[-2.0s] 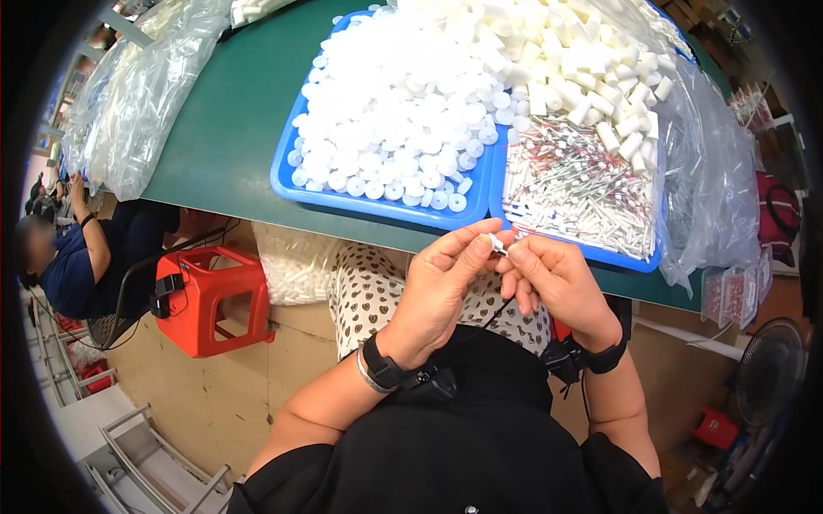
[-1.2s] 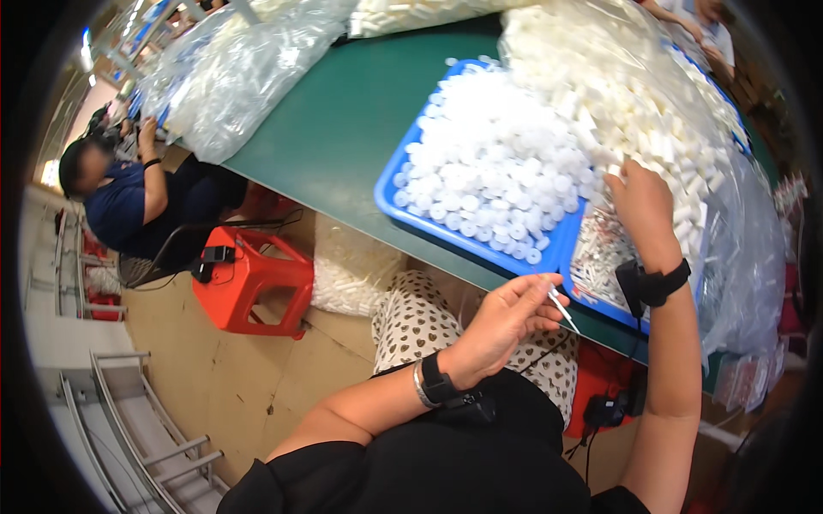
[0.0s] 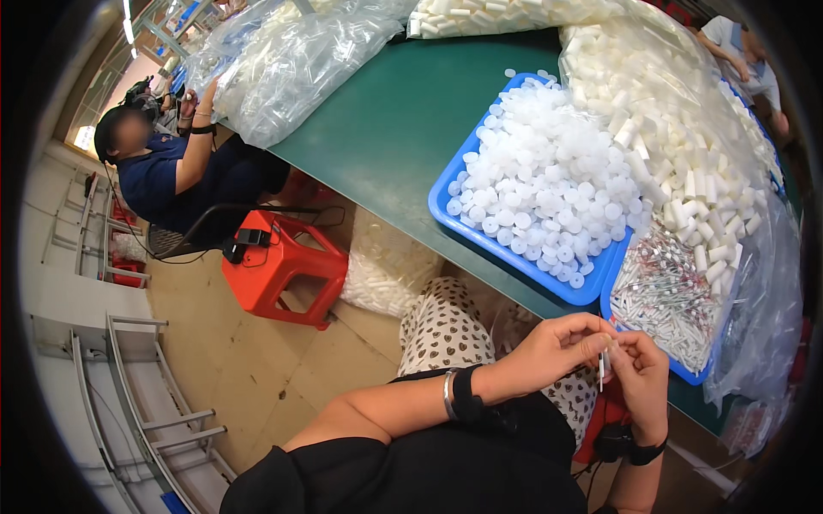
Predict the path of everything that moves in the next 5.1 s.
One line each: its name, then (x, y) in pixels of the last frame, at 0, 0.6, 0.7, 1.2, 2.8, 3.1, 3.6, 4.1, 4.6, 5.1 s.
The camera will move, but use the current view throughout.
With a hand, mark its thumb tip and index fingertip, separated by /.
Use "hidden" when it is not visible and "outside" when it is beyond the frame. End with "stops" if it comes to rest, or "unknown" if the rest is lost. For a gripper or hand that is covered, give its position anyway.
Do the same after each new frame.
white plastic cylinder: (610, 361) (605, 358) (597, 360) (583, 357) (580, 355) (583, 353) (572, 345) (562, 355) hidden hidden
left hand: (603, 341)/(614, 336) (596, 370)/(611, 343) (592, 366)/(607, 333) (591, 342)/(599, 344) (593, 371)/(615, 338) (581, 332)/(608, 328) (559, 310)/(598, 315) (553, 315)/(585, 321) (527, 329)/(531, 335) (580, 272)/(590, 263)
right hand: (612, 349)/(610, 343) (609, 371)/(616, 359) (608, 375)/(612, 363) (731, 326)/(737, 318) (572, 368)/(583, 348) (575, 359)/(590, 343) (567, 351)/(575, 337) (573, 351)/(550, 354) (547, 370)/(565, 344) (647, 300)/(648, 290)

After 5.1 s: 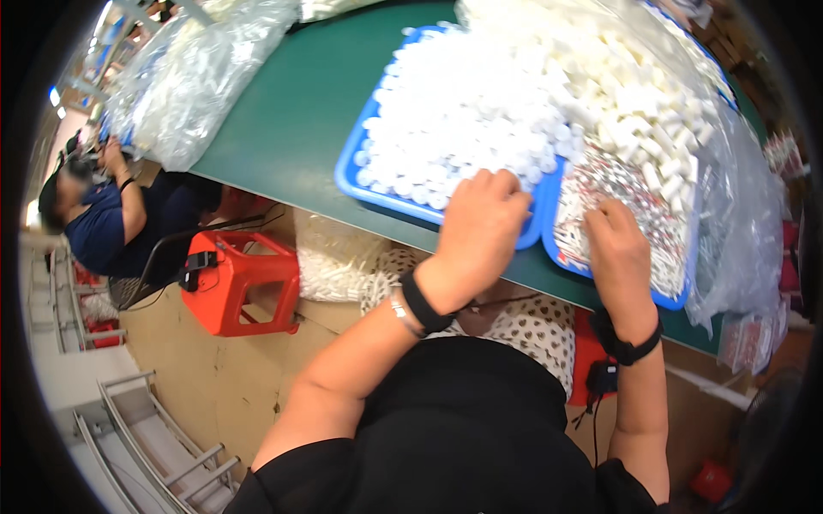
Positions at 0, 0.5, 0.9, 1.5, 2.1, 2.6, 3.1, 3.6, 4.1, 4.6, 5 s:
translucent plastic disc: hidden hidden (547, 250) (542, 256) (550, 272) (538, 260) (524, 250) (525, 228) (552, 259) (539, 260) (564, 278)
white stem with red wire: hidden hidden (576, 270) (578, 268) (558, 277) (557, 272) (544, 265) (545, 241) (561, 266) (552, 273) (574, 301)
white plastic cylinder: hidden hidden hidden hidden hidden hidden hidden hidden hidden (650, 173) (590, 279)
left hand: (516, 215)/(524, 203) (522, 209)/(523, 202) (535, 244)/(540, 243) (532, 250)/(544, 239) (545, 275)/(563, 264) (526, 256)/(541, 248) (517, 245)/(533, 235) (519, 226)/(532, 214) (545, 261)/(554, 241) (531, 255)/(546, 245) (555, 271)/(575, 264)
right hand: (600, 230)/(598, 219) (608, 241)/(613, 225) (584, 278)/(592, 271) (588, 278)/(596, 269) (560, 287)/(560, 288) (596, 232)/(594, 228) (591, 233)/(595, 221) (585, 268)/(588, 259) (575, 267)/(557, 268) (653, 180)/(661, 170) (586, 284)/(598, 269)

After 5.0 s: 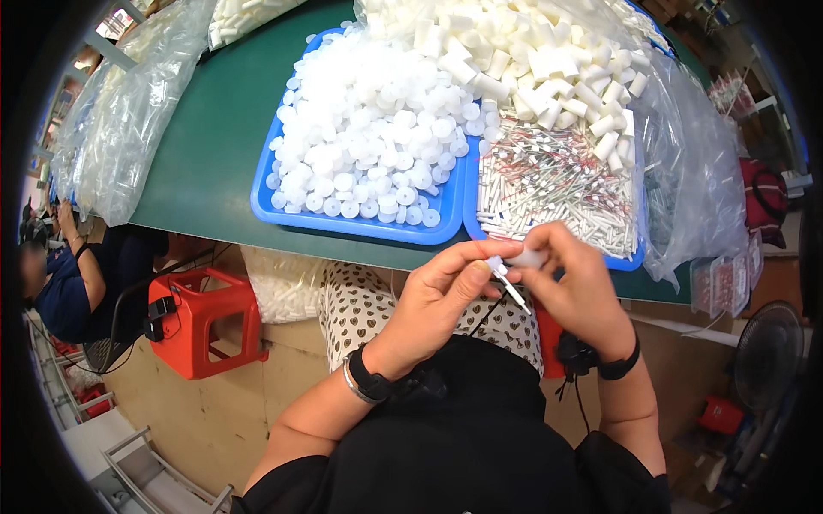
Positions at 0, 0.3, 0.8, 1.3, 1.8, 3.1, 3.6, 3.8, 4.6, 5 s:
white plastic cylinder: (527, 258) (505, 279) (493, 301) (497, 298) (487, 299) (481, 290) (468, 303) (470, 291) (465, 290) (459, 307)
left hand: (480, 260)/(506, 247) (473, 267)/(497, 263) (476, 271)/(493, 269) (500, 302)/(501, 261) (494, 290)/(503, 284) (467, 272)/(498, 245) (462, 279)/(481, 261) (456, 265)/(488, 250) (432, 267)/(482, 256) (437, 274)/(477, 266)
right hand: (524, 264)/(534, 245) (506, 291)/(492, 273) (503, 296)/(494, 290) (545, 287)/(542, 279) (660, 228)/(668, 222) (468, 303)/(479, 273) (466, 310)/(470, 285) (464, 297)/(472, 278) (458, 296)/(458, 288) (458, 297)/(445, 311)

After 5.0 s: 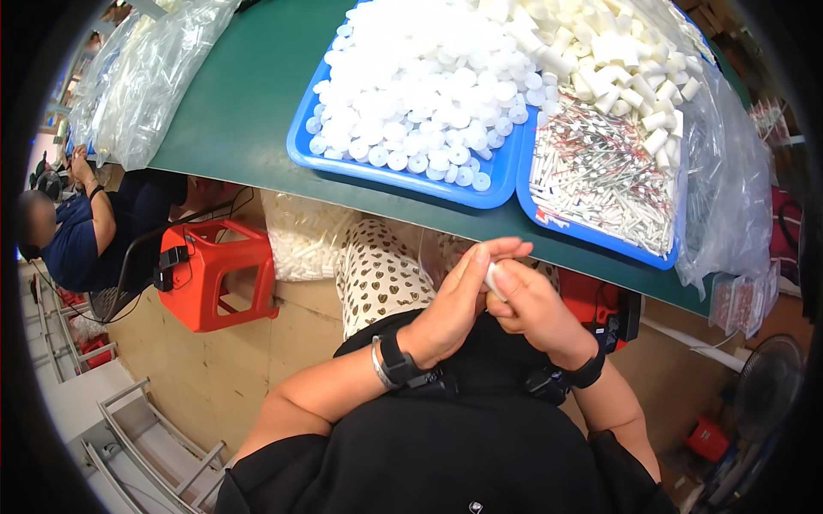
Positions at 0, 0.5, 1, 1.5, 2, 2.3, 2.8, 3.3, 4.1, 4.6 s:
translucent plastic disc: hidden hidden hidden hidden (527, 224) (530, 237) (523, 236) (528, 238) (518, 233) (507, 219)
white stem with red wire: hidden hidden hidden hidden (593, 232) (578, 230) (546, 252) (538, 245) (535, 250) (528, 235)
left hand: (478, 243)/(516, 241) (469, 244)/(509, 259) (444, 252)/(452, 246) (454, 164)/(457, 145) (510, 210)/(528, 205) (514, 223)/(535, 223) (511, 225)/(524, 216) (521, 240)/(536, 233) (503, 225)/(521, 224) (496, 215)/(512, 205)
right hand: (496, 270)/(479, 284) (486, 281)/(477, 275) (515, 287)/(522, 268) (582, 208)/(590, 211) (612, 229)/(608, 217) (592, 232)/(588, 220) (550, 259)/(556, 252) (536, 257)/(537, 253) (602, 216)/(607, 208) (565, 247)/(568, 231)

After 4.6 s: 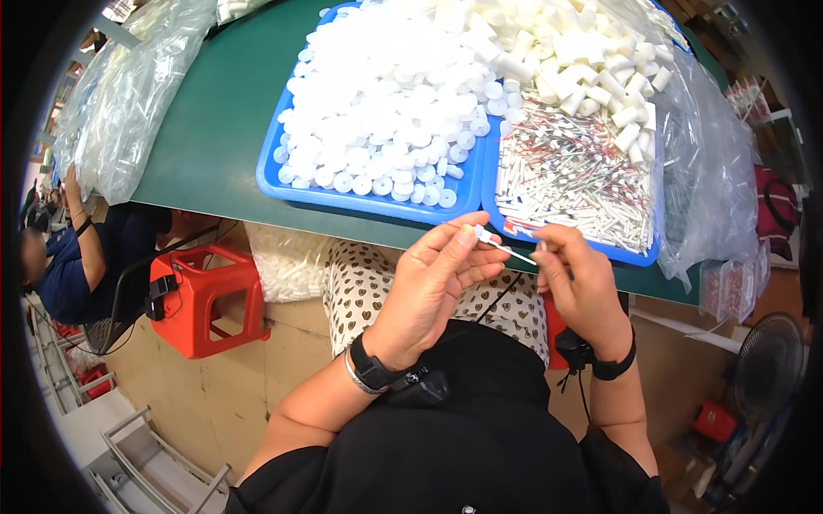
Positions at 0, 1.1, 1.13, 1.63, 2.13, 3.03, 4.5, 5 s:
translucent plastic disc: (478, 233) (502, 248) (503, 251) (494, 250) (514, 258) (512, 262) hidden hidden
white stem with red wire: (500, 247) (511, 259) (512, 260) (507, 271) (525, 282) (524, 280) hidden hidden
white plastic cylinder: hidden hidden hidden (641, 148) (602, 201) (521, 278) (512, 286) (495, 265)
left hand: (465, 230)/(484, 217) (488, 247)/(506, 227) (491, 250)/(508, 229) (483, 244)/(502, 234) (501, 256)/(525, 241) (499, 254)/(516, 247) (511, 272)/(524, 279) (499, 252)/(506, 257)
right hand: (540, 255)/(542, 239) (521, 268)/(527, 251) (524, 266)/(527, 251) (635, 156)/(640, 147) (607, 216)/(602, 199) (519, 297)/(528, 280) (665, 191)/(674, 187) (620, 249)/(622, 222)

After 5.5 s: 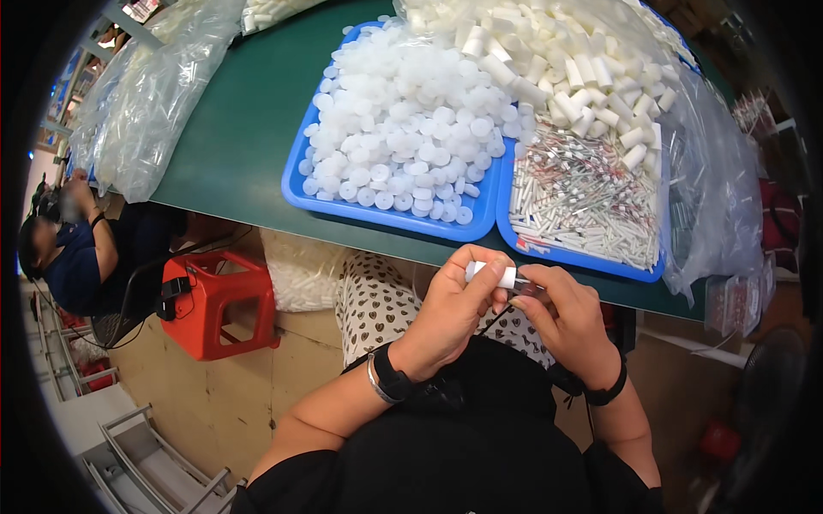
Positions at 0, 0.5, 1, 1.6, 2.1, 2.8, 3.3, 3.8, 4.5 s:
white plastic cylinder: (494, 274) (516, 305) (513, 288) (496, 282) (496, 283) (490, 299) (472, 286) hidden hidden
left hand: (497, 259)/(504, 264) (533, 325)/(548, 270) (494, 265)/(530, 251) (479, 249)/(517, 242) (471, 255)/(516, 247) (468, 258)/(511, 255) (433, 275)/(448, 289) (460, 215)/(463, 199) (448, 212)/(445, 206)
right hand: (519, 302)/(528, 275) (512, 313)/(517, 295) (507, 298)/(519, 278) (489, 294)/(499, 266) (488, 290)/(496, 274) (498, 282)/(475, 309) (477, 313)/(490, 288) (586, 239)/(584, 236) (608, 221)/(599, 212)

